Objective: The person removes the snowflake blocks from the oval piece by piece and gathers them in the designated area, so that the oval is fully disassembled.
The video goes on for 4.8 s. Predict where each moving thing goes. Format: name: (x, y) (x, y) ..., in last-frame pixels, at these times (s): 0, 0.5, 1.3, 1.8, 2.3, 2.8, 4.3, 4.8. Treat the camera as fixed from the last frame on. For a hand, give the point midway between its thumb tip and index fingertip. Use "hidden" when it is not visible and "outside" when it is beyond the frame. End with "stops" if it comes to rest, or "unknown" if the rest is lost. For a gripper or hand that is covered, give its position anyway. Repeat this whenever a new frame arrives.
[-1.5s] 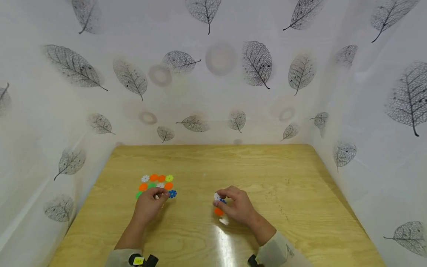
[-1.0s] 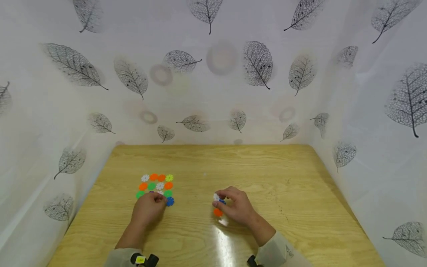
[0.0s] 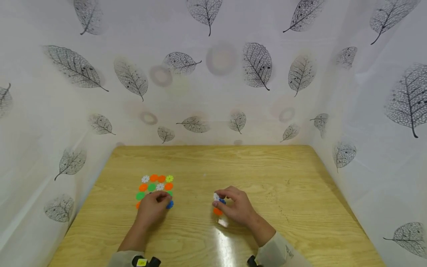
white snowflake block: (216, 197) (218, 189) (214, 192) (212, 192) (198, 190) (184, 196) (158, 215) (158, 215)
blue snowflake block: (222, 201) (224, 193) (221, 194) (218, 193) (223, 190) (224, 188) (221, 191) (221, 192)
orange snowflake block: (218, 211) (220, 200) (224, 199) (226, 197) (228, 196) (228, 194) (225, 198) (225, 200)
left hand: (170, 197) (194, 192) (210, 193) (208, 194) (195, 192) (180, 197) (152, 213) (164, 203)
right hand: (214, 199) (216, 191) (212, 194) (216, 195) (223, 192) (225, 189) (223, 192) (223, 193)

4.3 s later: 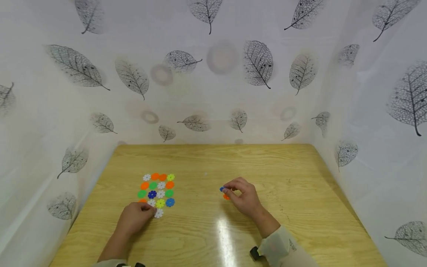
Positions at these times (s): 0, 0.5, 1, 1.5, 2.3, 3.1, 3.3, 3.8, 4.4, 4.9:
blue snowflake block: (222, 189) (222, 191) (219, 190) (215, 190) (211, 190) (205, 191) (188, 180) (172, 191) (153, 205) (150, 213)
orange snowflake block: (226, 197) (226, 198) (223, 197) (220, 195) (216, 195) (211, 195) (215, 196) (221, 191) stops
left hand: (154, 212) (165, 201) (192, 185) (212, 189) (207, 189) (201, 188) (187, 181) (169, 191) (151, 204) (146, 211)
right hand: (224, 191) (223, 192) (220, 191) (216, 190) (211, 196) (207, 197) (211, 196) (218, 193) stops

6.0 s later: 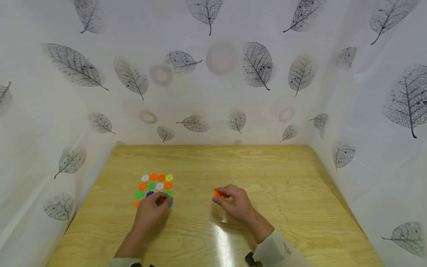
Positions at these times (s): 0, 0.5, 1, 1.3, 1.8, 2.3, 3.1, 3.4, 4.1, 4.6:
orange snowflake block: (217, 194) (216, 194) (213, 197) (211, 199) (209, 198) (204, 198) (160, 200) (146, 206) (138, 214) (136, 215)
orange snowflake block: (223, 198) (221, 197) (219, 200) (217, 202) (215, 201) (212, 199) (206, 202) (192, 210) (169, 214) (168, 213)
left hand: (170, 200) (196, 197) (205, 198) (207, 201) (205, 200) (201, 199) (155, 200) (141, 207) (134, 214) (132, 217)
right hand: (213, 196) (212, 197) (210, 200) (209, 201) (209, 201) (210, 203) (205, 204) (192, 209) (170, 212) (169, 211)

